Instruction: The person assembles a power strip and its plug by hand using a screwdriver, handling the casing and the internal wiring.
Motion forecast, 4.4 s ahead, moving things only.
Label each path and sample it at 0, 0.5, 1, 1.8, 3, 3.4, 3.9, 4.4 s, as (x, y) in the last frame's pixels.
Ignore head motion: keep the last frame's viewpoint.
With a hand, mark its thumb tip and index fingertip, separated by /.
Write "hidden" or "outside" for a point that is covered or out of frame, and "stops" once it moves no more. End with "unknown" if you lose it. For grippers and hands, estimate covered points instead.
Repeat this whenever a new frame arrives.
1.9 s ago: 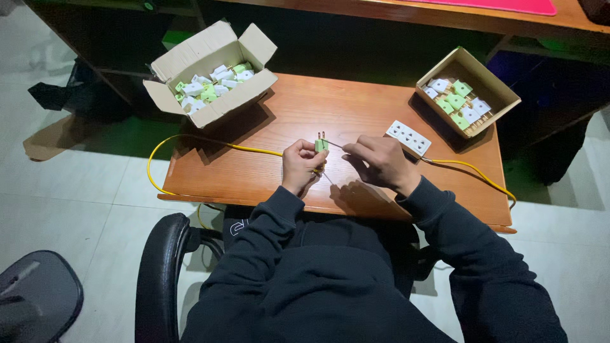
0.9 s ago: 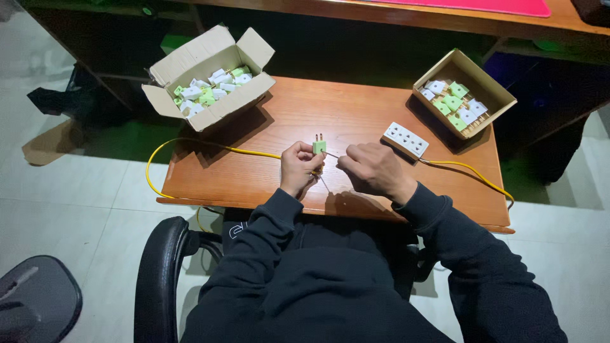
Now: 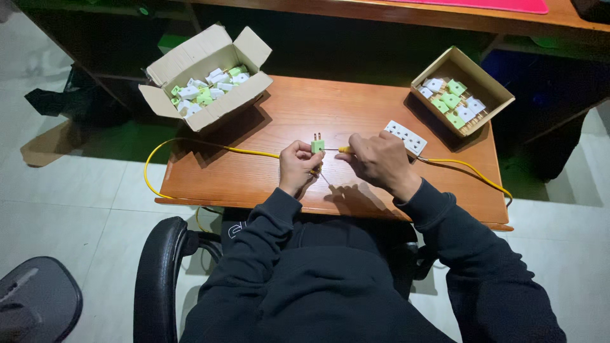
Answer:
right hand: (341, 152)/(355, 149) (339, 156)/(356, 147) (334, 159)/(347, 137) (332, 158)/(344, 141) (343, 151)/(350, 145) (344, 151)/(351, 150) (342, 152)/(350, 145) (343, 149)/(355, 143)

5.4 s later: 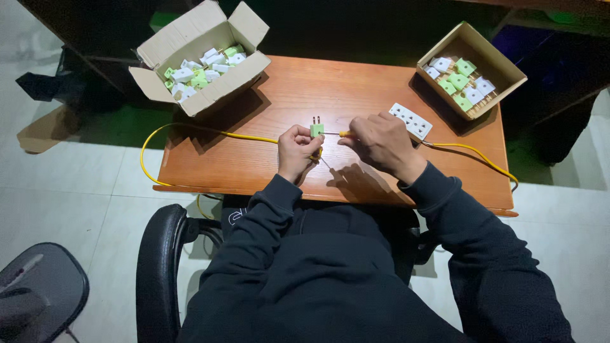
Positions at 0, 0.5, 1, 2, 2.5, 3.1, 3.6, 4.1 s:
yellow and red screwdriver: (343, 133) (344, 133) (343, 133) (349, 131) (348, 131) (348, 131) (354, 123) (347, 128)
left hand: (322, 137)/(315, 135) (322, 136)/(315, 134) (322, 136)/(314, 134) (321, 136)/(314, 135) (319, 135)/(313, 134) (319, 135)/(313, 133) (320, 136)/(318, 126) (316, 133)/(319, 120)
right hand: (341, 138)/(356, 133) (343, 137)/(352, 131) (341, 139)/(351, 134) (347, 133)/(362, 131) (347, 134)/(356, 127) (346, 135)/(363, 133) (358, 135)/(364, 129) (350, 136)/(358, 130)

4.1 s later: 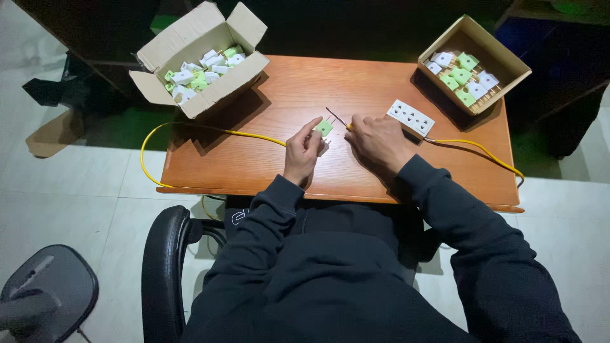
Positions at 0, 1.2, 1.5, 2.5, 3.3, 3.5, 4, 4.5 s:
green two-pin plug on yellow cord: (323, 128) (301, 121) (315, 123) (327, 119) (330, 114) (320, 123) stops
yellow and red screwdriver: (348, 126) hidden hidden (355, 109) stops
white power strip: (411, 118) (342, 135) (341, 121) (342, 124) (344, 124) (342, 123) (340, 126) (330, 124)
left hand: (316, 132)/(319, 119) (303, 128)/(302, 118) (314, 130)/(310, 110) (319, 116)/(316, 115) (336, 122)/(339, 107) (329, 161)/(329, 158) (330, 143)/(322, 116) (317, 138)/(313, 116)
right hand: (351, 134)/(358, 128) (349, 153)/(349, 127) (349, 137)/(348, 111) (343, 138)/(344, 113) (344, 138)/(344, 111) (344, 137)/(345, 110) (344, 138)/(344, 109) (348, 137)/(356, 111)

